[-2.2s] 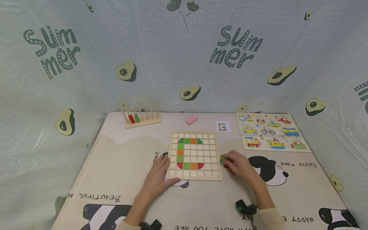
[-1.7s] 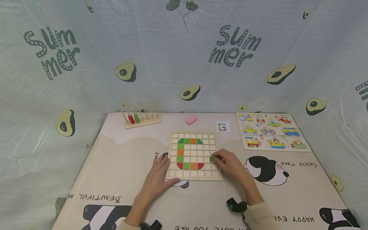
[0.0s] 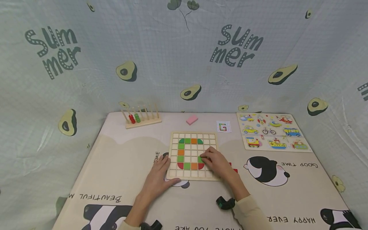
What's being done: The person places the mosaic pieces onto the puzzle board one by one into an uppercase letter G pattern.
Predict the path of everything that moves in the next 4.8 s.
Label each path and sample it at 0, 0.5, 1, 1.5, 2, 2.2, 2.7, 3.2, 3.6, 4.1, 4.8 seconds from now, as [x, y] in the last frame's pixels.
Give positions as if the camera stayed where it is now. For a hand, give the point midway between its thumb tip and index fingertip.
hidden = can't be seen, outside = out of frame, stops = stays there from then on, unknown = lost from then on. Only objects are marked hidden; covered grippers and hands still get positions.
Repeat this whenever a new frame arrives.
red quarter-circle mosaic piece: [230, 164] [230, 164] [230, 164] [230, 164] [230, 164] [230, 164] [229, 165] [230, 164] [227, 160] [220, 157] [207, 152]
right hand: [198, 158] [200, 158] [206, 158] [213, 159] [219, 161] [221, 163] [224, 166] [225, 166] [223, 161] [216, 158] [204, 153]

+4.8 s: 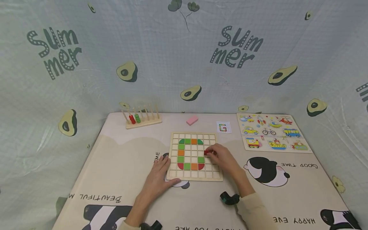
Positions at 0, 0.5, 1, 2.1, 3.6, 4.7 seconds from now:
right hand: [204, 153] [199, 153] [198, 154] [203, 153] [226, 166] [232, 172]

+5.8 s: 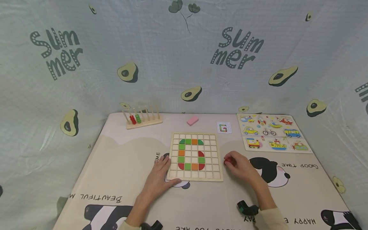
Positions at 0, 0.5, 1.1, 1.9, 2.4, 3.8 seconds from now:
red quarter-circle mosaic piece: [228, 160] [215, 156] [199, 152] [195, 154] stops
right hand: [222, 162] [210, 156] [197, 152] [192, 153] [192, 153] [198, 150]

